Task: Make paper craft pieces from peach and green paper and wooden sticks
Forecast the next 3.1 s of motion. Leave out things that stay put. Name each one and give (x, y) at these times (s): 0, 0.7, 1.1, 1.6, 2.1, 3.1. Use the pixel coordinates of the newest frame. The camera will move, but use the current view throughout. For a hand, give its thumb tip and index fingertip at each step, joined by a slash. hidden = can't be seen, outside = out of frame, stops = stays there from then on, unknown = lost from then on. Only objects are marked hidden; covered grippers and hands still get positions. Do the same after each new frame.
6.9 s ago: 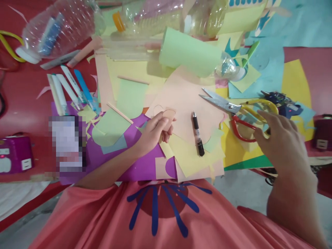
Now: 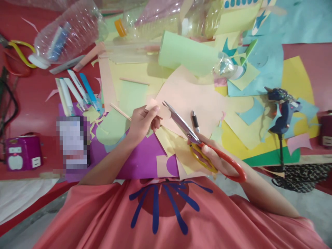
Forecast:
rounded peach paper piece: (154, 106) (143, 73) stops
rounded peach paper piece: (156, 109) (156, 109) (157, 114) (154, 105) (165, 123) (167, 123)
left hand: (162, 106)/(158, 121) (150, 96)/(149, 95) (157, 114)/(153, 112) (160, 106)/(154, 118) (168, 122)/(162, 134) (167, 120)/(155, 131)
right hand: (200, 146)/(188, 148) (199, 144)/(188, 146) (198, 146)/(188, 146) (213, 144)/(188, 145) (204, 157)/(182, 146) unknown

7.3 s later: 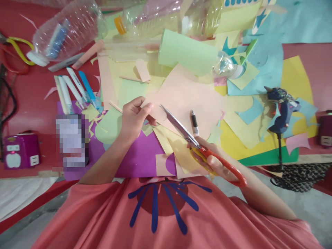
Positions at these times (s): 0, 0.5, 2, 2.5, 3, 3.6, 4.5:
scissors with red and yellow handles: (195, 142) (211, 129) (223, 100) stops
rounded peach paper piece: (143, 71) (143, 71) (143, 71) (143, 72) (183, 110) (185, 112) (180, 113)
rounded peach paper piece: (151, 105) (142, 100) (170, 110) stops
left hand: (154, 105)/(149, 113) (148, 97)/(142, 109) (157, 99)/(154, 99) (149, 99)/(151, 85) (174, 130)/(187, 123) (175, 125)/(175, 120) (177, 129)/(177, 129)
right hand: (209, 159)/(188, 151) (204, 139)/(202, 128) (176, 121)/(171, 117) (177, 121)/(173, 114) (184, 107)/(189, 118) (179, 117)/(182, 120) (181, 115)/(183, 130)

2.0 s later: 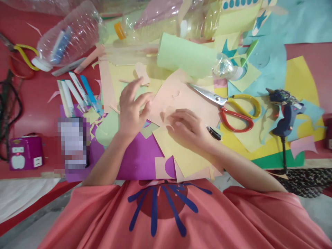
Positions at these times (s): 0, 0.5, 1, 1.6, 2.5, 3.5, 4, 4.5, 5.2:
blue hot glue gun: (286, 111) (286, 111) (286, 111) (286, 111) (286, 111) (307, 103) (220, 110) (204, 109) (199, 114)
rounded peach paper piece: (142, 73) (142, 75) (181, 114) (183, 116) (178, 117) (165, 119) (165, 116) (163, 109) (164, 108)
left hand: (155, 102)/(153, 102) (149, 102)/(151, 88) (173, 133)/(186, 126) (174, 128)/(174, 123) (176, 132)/(176, 132) (163, 120)/(169, 111) (164, 119)/(167, 108) (165, 119)/(166, 104) (166, 121)/(166, 103)
right hand: (175, 124)/(170, 120) (176, 124)/(172, 117) (183, 110)/(188, 121) (178, 120)/(181, 123) (179, 119)/(182, 133) (277, 112)/(290, 125) (214, 122)/(217, 122) (201, 114)/(202, 123) (193, 120)/(199, 129)

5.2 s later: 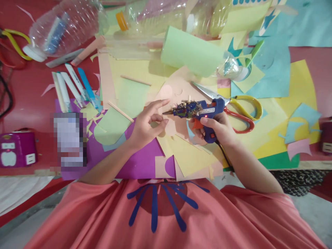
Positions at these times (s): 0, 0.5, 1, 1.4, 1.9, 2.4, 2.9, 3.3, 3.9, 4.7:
blue hot glue gun: (202, 113) (204, 112) (220, 108) (208, 116) (202, 120) (202, 120) (204, 118) (206, 117) (201, 123) (204, 119)
right hand: (196, 119)/(201, 128) (198, 118)/(203, 127) (215, 114)/(214, 124) (202, 124)/(202, 131) (194, 128)/(197, 136) (194, 128)/(198, 135) (196, 126)/(199, 133) (196, 123)/(200, 131) (193, 132)/(195, 138) (194, 127)/(197, 132)

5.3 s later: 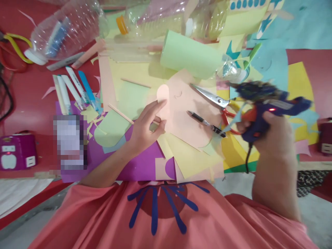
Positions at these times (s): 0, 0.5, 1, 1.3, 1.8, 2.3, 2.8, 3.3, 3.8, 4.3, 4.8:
blue hot glue gun: (265, 105) (292, 116) (284, 114) stops
rounded peach paper piece: (164, 106) (163, 106) (160, 105) (162, 107) (162, 106) (167, 107) (168, 108) (169, 108) (170, 108) (170, 108) (173, 109)
rounded peach paper piece: hidden hidden hidden (175, 107) (183, 115) (178, 130) (178, 129) (178, 128) (179, 128) (180, 127) (182, 127)
left hand: (164, 122)/(167, 101) (162, 120)/(164, 100) (163, 117)/(163, 98) (163, 119)/(164, 99) (163, 118)/(163, 98) (167, 123)/(169, 102) (163, 123)/(172, 104) (164, 124)/(173, 105) (164, 124)/(173, 106) (164, 124)/(176, 106) (167, 126)/(179, 108)
right hand: (253, 110)/(253, 117) (280, 114)/(296, 133) (184, 122)/(180, 125) (169, 122)/(169, 105) (185, 115)/(182, 119) (177, 131)/(175, 136) (177, 129)/(176, 133) (178, 129)/(176, 133) (179, 128)/(177, 133) (180, 126)/(177, 131) (179, 125)/(177, 127)

